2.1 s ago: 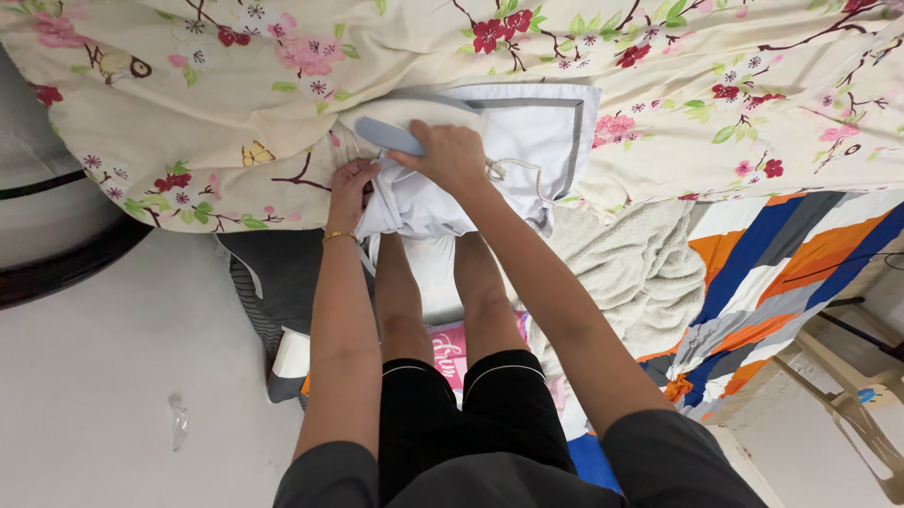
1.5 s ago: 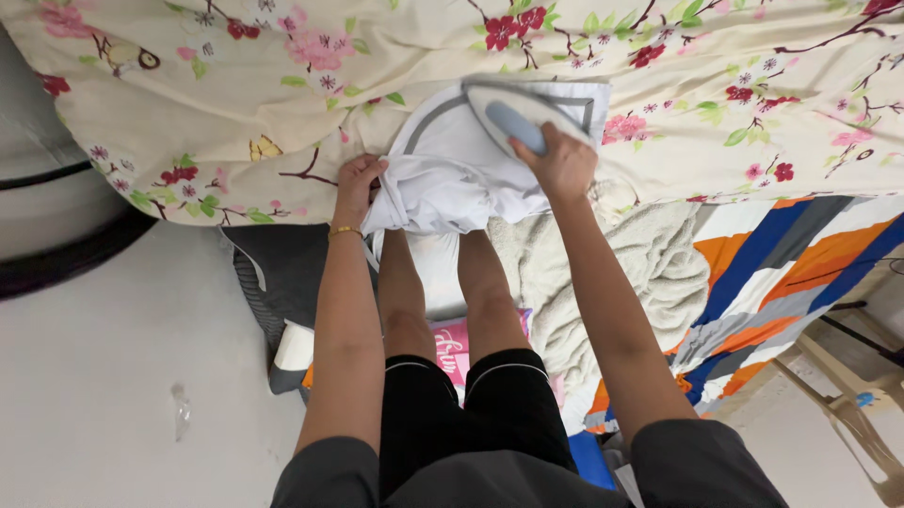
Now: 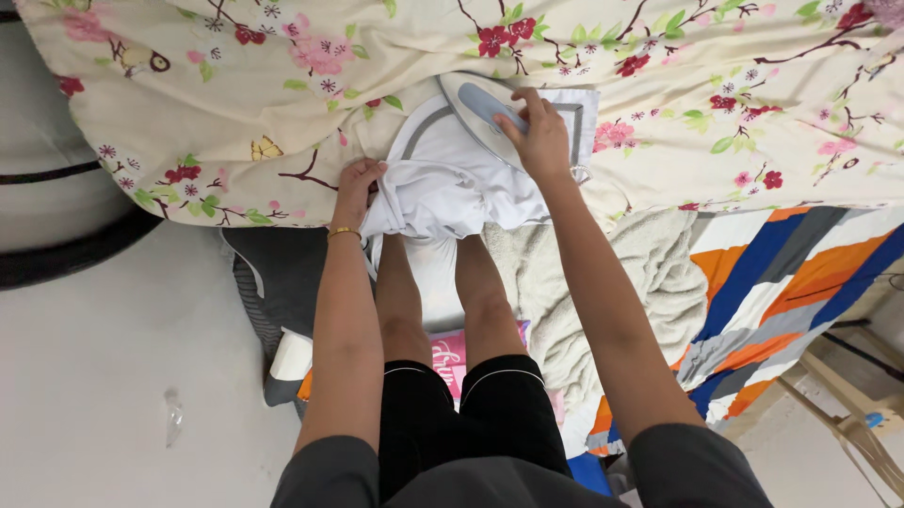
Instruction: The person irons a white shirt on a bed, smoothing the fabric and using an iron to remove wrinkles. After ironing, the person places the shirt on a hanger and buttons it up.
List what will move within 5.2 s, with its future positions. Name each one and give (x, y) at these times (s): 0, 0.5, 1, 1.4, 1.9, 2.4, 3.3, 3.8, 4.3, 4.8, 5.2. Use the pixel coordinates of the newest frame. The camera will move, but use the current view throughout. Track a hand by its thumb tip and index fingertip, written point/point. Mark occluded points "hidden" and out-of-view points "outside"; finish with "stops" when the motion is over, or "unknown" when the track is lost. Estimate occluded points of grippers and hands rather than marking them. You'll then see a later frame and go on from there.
white and blue clothes iron: (489, 114) (485, 109) (485, 108) (514, 125) (631, 87) (635, 101) stops
white shirt with grey collar trim: (455, 176) (462, 173) (464, 175) (457, 195) (444, 320) outside (799, 442) outside outside outside outside
translucent white plastic hanger: hidden hidden hidden hidden hidden hidden outside outside outside outside (871, 401)
left hand: (383, 165)/(383, 170) (380, 165)/(380, 168) (385, 164)/(384, 165) (423, 188)/(407, 193) (472, 354)/(458, 340) outside (812, 437)/(771, 433) (871, 353)/(832, 361) outside outside outside
right hand: (495, 116)/(513, 98) (495, 116)/(527, 79) (498, 116)/(528, 78) (540, 116)/(559, 102) (614, 171)/(642, 145) outside/(570, 468) (800, 258)/(790, 247) (823, 94)/(836, 75) outside outside outside

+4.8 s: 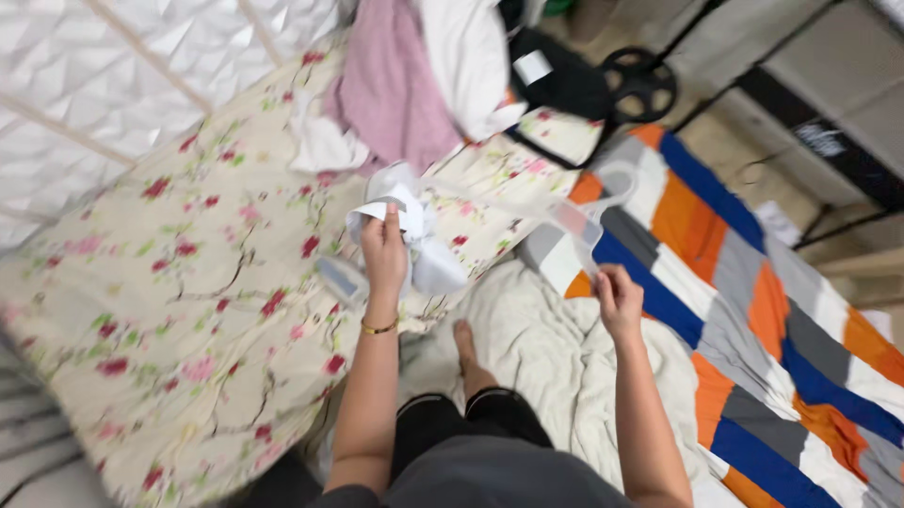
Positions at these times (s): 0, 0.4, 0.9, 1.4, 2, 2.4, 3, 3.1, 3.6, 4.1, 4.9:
white shirt with grey collar trim: (407, 229) (483, 304) (751, 468) outside outside outside outside outside outside outside (901, 334)
translucent white plastic hanger: (568, 217) (572, 282) (700, 373) outside outside outside outside outside outside outside outside
left hand: (394, 209)/(404, 222) (545, 268)/(538, 266) (790, 474)/(781, 453) outside outside outside outside outside outside outside outside
right hand: (599, 274)/(596, 275) (615, 390)/(614, 389) (730, 496)/(743, 486) outside outside outside outside outside (875, 451)/(880, 453) outside (807, 410)/(805, 397)

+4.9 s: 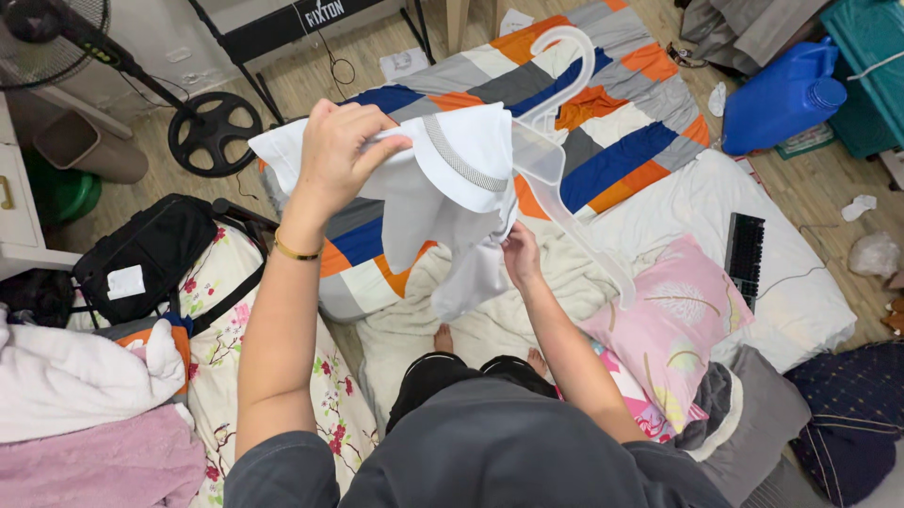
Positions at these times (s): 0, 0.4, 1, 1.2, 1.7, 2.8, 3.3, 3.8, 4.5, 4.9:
white shirt with grey collar trim: (441, 186) (411, 187) (382, 227) (398, 226) (449, 210) (570, 168) (653, 110) (752, 61) outside outside
translucent white plastic hanger: (540, 152) (507, 168) (460, 172) (450, 170) (501, 156) (637, 145) (741, 92) (785, 42) outside outside
left hand: (409, 144)/(389, 143) (372, 169)/(354, 168) (343, 190)/(319, 189) (345, 189)/(320, 189) (401, 187)/(381, 183) (536, 124)/(520, 120) (646, 40)/(636, 37) outside outside outside
right hand: (512, 226)/(504, 218) (490, 177)/(477, 170) (492, 240)/(490, 199) (519, 223)/(535, 182) (569, 198)/(590, 157) (628, 168)/(659, 148) (732, 128)/(758, 120) (822, 50)/(843, 47) outside outside

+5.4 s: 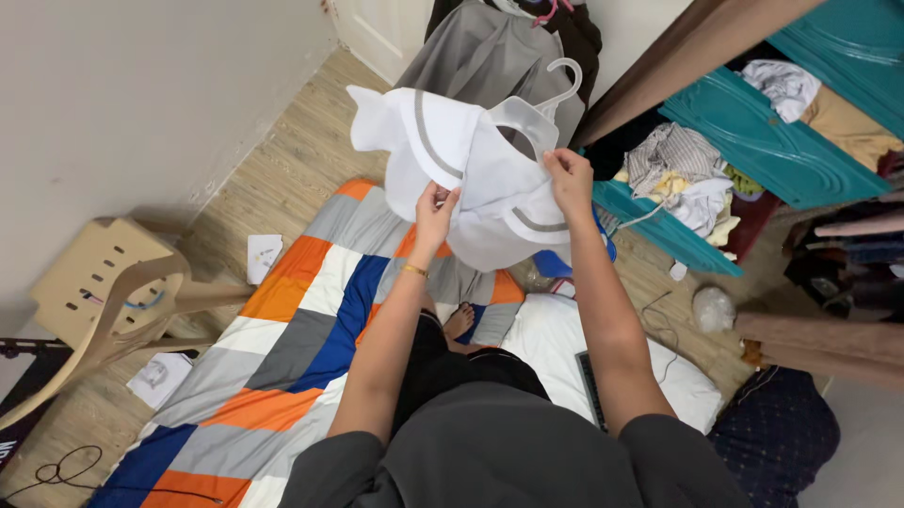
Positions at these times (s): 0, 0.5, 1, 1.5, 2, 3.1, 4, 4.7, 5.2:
white shirt with grey collar trim: (473, 176) (482, 93) (479, 84) (491, 108) (494, 118) (488, 109) (488, 117) (487, 99) (489, 95)
translucent white plastic hanger: (525, 119) (532, 40) (515, 34) (520, 18) stops
left hand: (457, 191)/(451, 193) (464, 111)/(459, 114) (457, 114)/(455, 115) (470, 119)/(468, 116) (490, 131)/(484, 124) (462, 137)/(462, 136) (453, 148)/(454, 150) (458, 152)/(454, 149) (459, 144)/(456, 143)
right hand: (546, 154)/(547, 162) (547, 75)/(544, 88) (532, 63)/(537, 69) (489, 152)/(491, 154) (495, 151)/(492, 144) (468, 137)/(470, 142) (457, 167)/(468, 158) (457, 169)/(460, 162) (467, 149)/(465, 147)

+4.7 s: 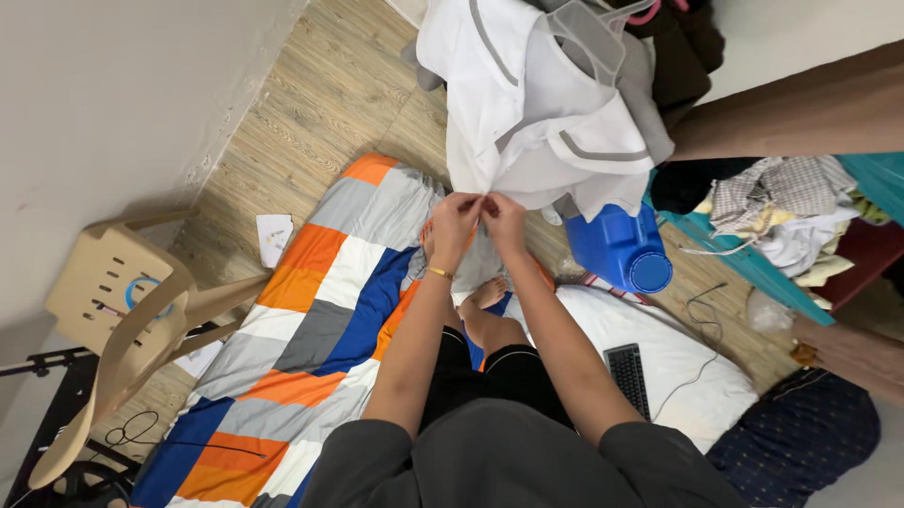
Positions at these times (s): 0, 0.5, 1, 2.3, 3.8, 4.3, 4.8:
left hand: (482, 203)/(477, 197) (483, 202)/(479, 197) (476, 180)/(479, 183) (492, 189)/(489, 183) (491, 177)/(520, 160) (509, 186)/(505, 178) (510, 149)/(507, 141)
right hand: (482, 209)/(486, 198) (494, 198)/(492, 192) (526, 181)/(535, 174) (499, 193)/(502, 192) (515, 184)/(514, 181) (529, 185)/(536, 182) (499, 184)/(517, 165)

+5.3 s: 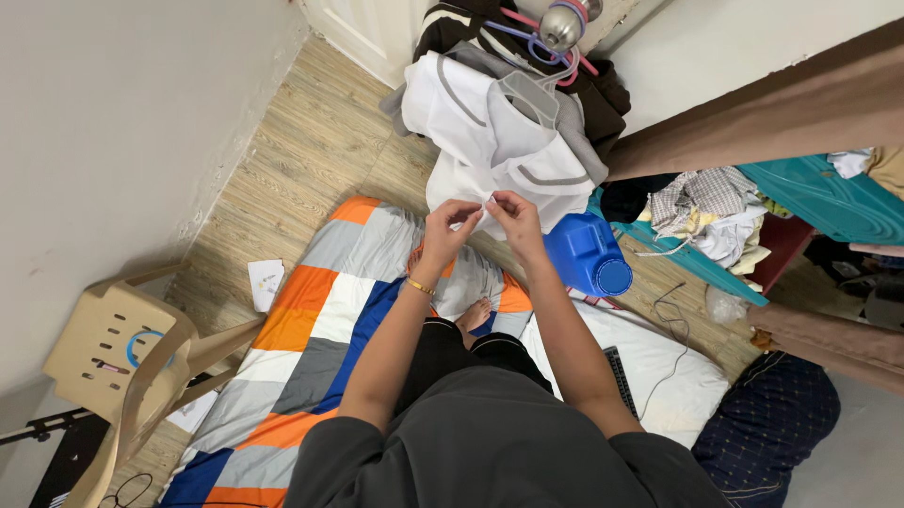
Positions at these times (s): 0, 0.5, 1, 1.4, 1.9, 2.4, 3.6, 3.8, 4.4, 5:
left hand: (480, 214)/(478, 205) (480, 222)/(476, 218) (490, 223)/(486, 213) (482, 220)/(479, 215) (482, 205)/(479, 201) (483, 210)/(481, 203) (476, 215)/(476, 208) (476, 211)/(475, 206) (476, 202)/(473, 197) (457, 195)/(451, 185)
right hand: (490, 205)/(490, 199) (490, 219)/(490, 215) (497, 209)/(495, 211) (494, 208)/(495, 208) (487, 211)/(496, 199) (493, 213)/(492, 202) (490, 207)/(489, 208) (490, 209)/(491, 209) (485, 208)/(489, 199) (498, 218)/(507, 191)

